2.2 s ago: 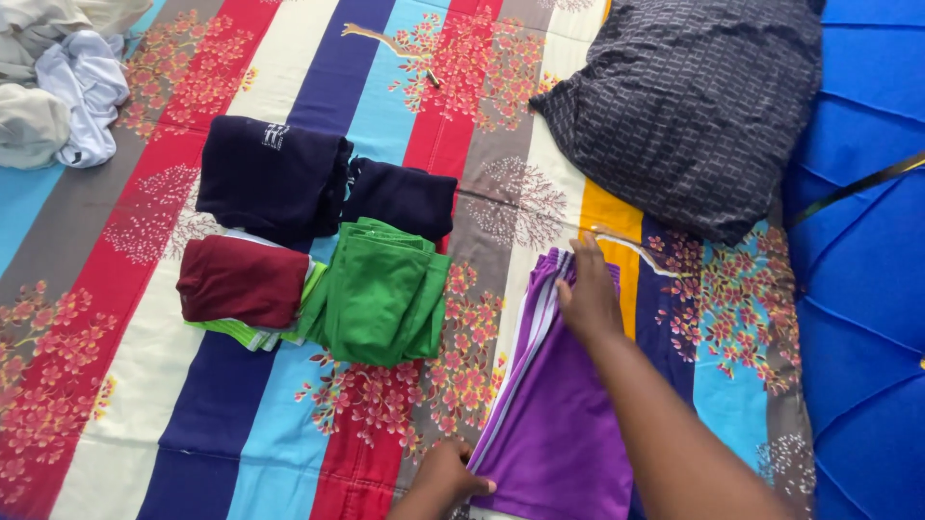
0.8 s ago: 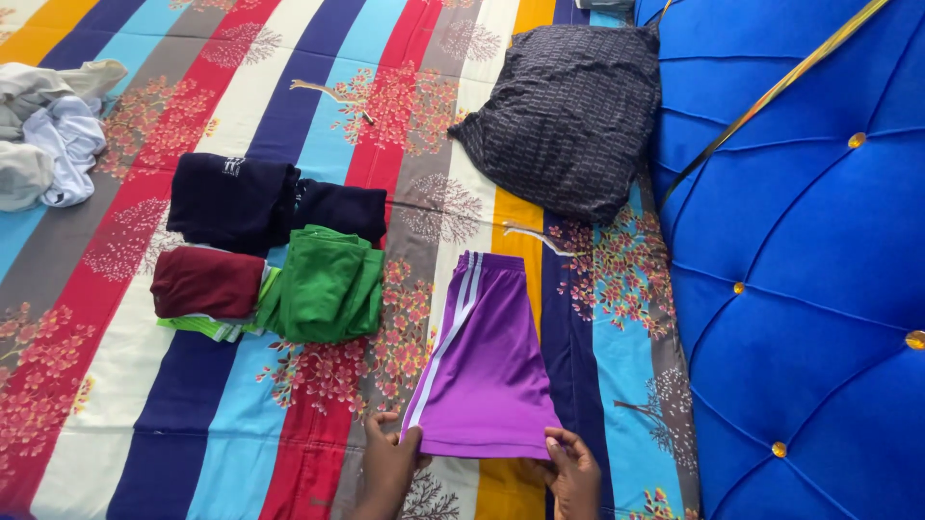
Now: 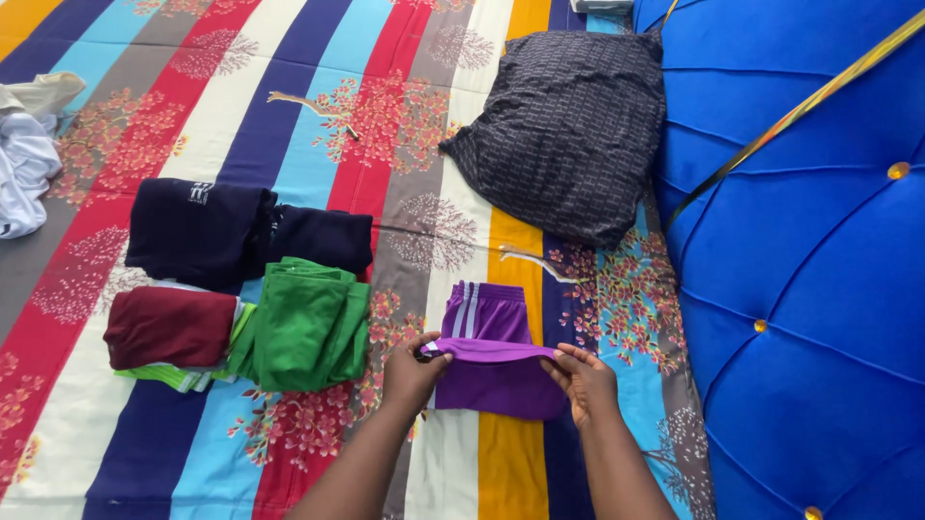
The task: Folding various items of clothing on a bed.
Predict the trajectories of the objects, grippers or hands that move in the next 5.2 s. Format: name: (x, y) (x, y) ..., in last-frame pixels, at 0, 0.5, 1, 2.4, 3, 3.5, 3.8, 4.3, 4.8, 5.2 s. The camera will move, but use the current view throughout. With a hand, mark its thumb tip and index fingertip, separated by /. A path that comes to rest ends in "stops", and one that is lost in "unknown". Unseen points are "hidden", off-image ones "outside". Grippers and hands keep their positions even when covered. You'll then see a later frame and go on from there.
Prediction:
purple shorts with white stripes: (494, 361) (495, 341) (492, 326) (490, 327) (494, 334) (491, 343) (490, 341) (489, 342) (483, 367) (492, 367)
left hand: (450, 361)/(440, 336) (440, 287)/(430, 280) (447, 344)/(424, 338) (473, 343)/(473, 302) (470, 349)/(459, 302) (463, 365)/(445, 356) (455, 360)/(450, 347) (446, 362)/(444, 348) (442, 383)/(441, 361) (437, 354)/(422, 337)
right hand: (559, 355)/(560, 348) (555, 306)/(561, 309) (510, 345)/(503, 335) (478, 342)/(495, 305) (518, 349)/(560, 322) (518, 355)/(530, 350) (527, 351)/(529, 336) (514, 372)/(533, 317) (537, 385)/(532, 360) (540, 357)/(540, 358)

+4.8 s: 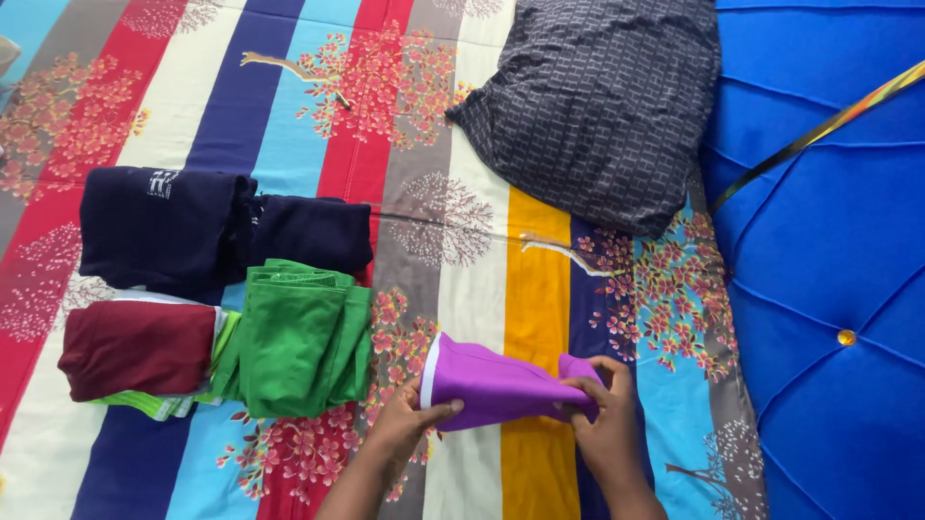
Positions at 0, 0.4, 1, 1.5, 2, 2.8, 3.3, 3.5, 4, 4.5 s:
purple shorts with white stripes: (506, 387) (517, 386) (543, 357) (516, 374) (494, 358) (487, 397) (485, 427) (504, 448) outside outside
left hand: (460, 408)/(457, 379) (453, 375)/(434, 350) (509, 347)/(494, 317) (494, 383)/(488, 341) (464, 325)/(449, 303) (423, 382)/(425, 367) (460, 421)/(446, 374) (503, 429)/(499, 427) outside outside
right hand: (569, 407)/(563, 378) (572, 374)/(571, 374) (500, 377)/(520, 307) (531, 342)/(514, 320) (538, 323)/(540, 319) (489, 423)/(528, 396) (525, 446)/(507, 406) (554, 426)/(545, 398) outside/(650, 443) outside

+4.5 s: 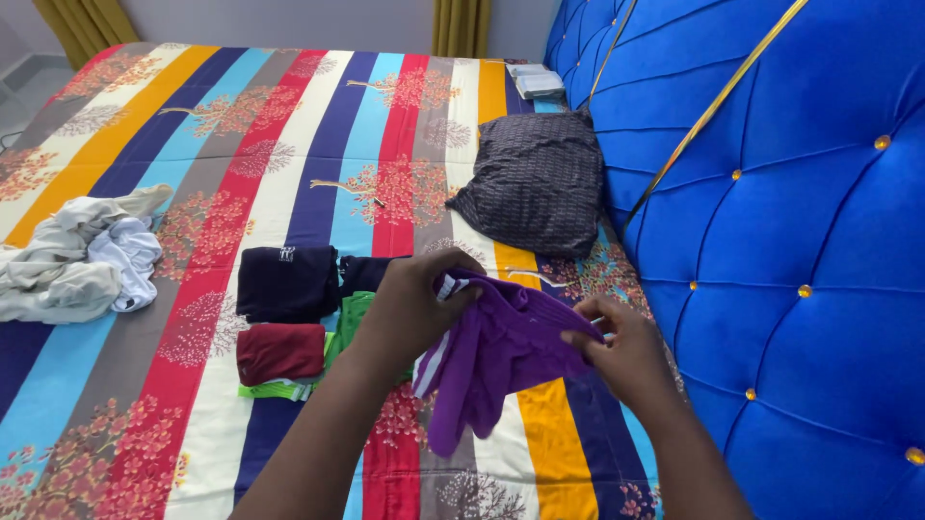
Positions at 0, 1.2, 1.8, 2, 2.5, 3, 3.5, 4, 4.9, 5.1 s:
purple shorts with white stripes: (491, 347) (619, 341) (564, 389) (531, 378) (521, 350) (531, 359) (546, 360) (499, 360) (476, 370) (475, 362)
left hand: (478, 293)/(477, 273) (575, 326)/(562, 284) (512, 332)/(507, 317) (485, 311)/(482, 300) (467, 274)/(463, 257) (547, 287)/(554, 263) (553, 277)/(559, 274) (504, 280)/(508, 275) (446, 305)/(457, 286) (454, 326)/(461, 301)
right hand: (561, 340)/(571, 321) (678, 320)/(677, 303) (604, 326)/(599, 321) (571, 315)/(571, 310) (556, 272)/(561, 267) (568, 351)/(572, 341) (608, 375)/(609, 357) (531, 435)/(529, 406) (432, 485)/(428, 444) (438, 469)/(431, 435)

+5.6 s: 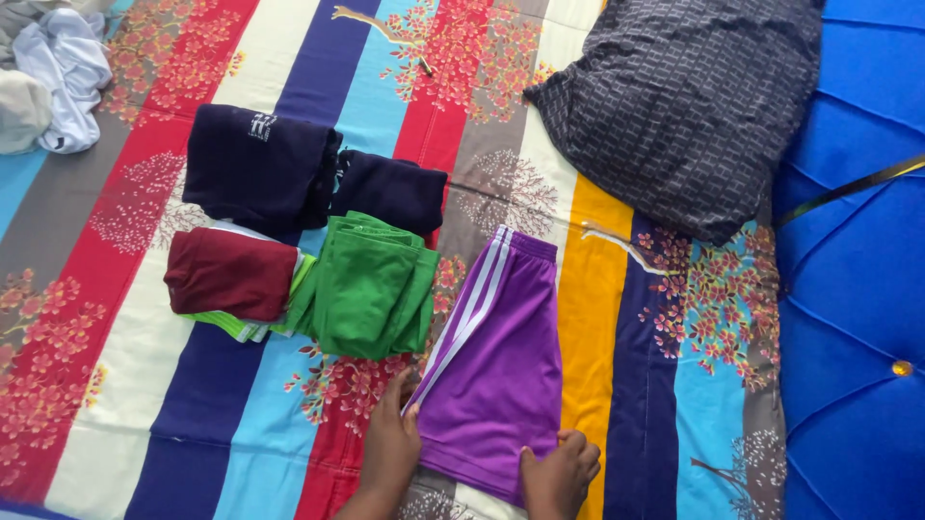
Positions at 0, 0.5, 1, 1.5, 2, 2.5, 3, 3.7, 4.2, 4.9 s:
purple shorts with white stripes: (494, 373) (497, 370) (501, 375) (491, 364) (497, 358) (506, 344) (497, 383) (493, 410) (495, 420) (490, 413)
left hand: (414, 407)/(405, 372) (418, 415)/(404, 415) (448, 456)/(441, 401) (465, 447)/(464, 385) (471, 433)/(473, 392) (495, 301)/(482, 259) (495, 306)/(509, 281) (450, 482)/(476, 434) (450, 367)/(433, 355) (469, 390)/(438, 363)
right hand: (527, 450)/(561, 434) (526, 467)/(535, 465) (531, 475)/(538, 470) (529, 367)/(559, 334) (515, 246)/(511, 215) (532, 283)/(528, 254) (527, 327)/(518, 291) (506, 479)/(487, 432) (547, 391)/(558, 400) (515, 394)/(551, 368)

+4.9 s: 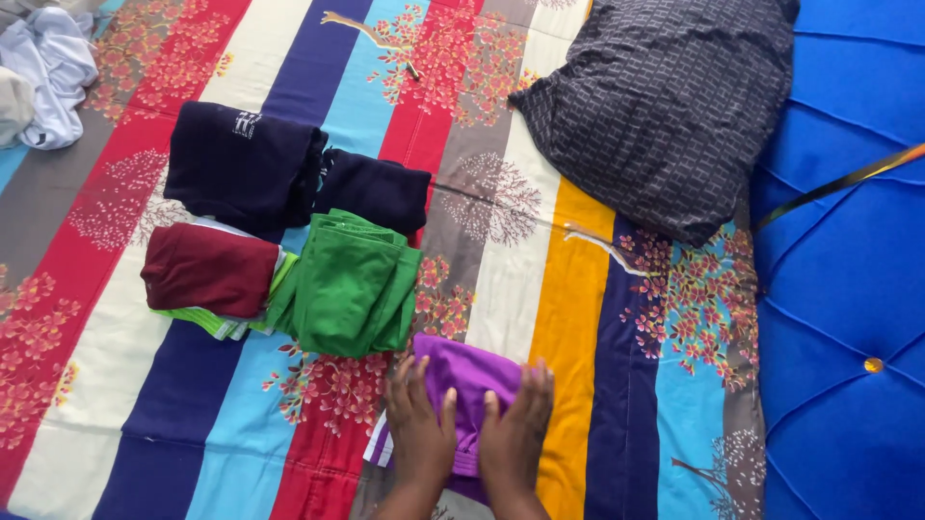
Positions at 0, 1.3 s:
left hand: (445, 389)/(413, 362) (446, 360)/(457, 353)
right hand: (490, 393)/(527, 366) (541, 381)/(539, 366)

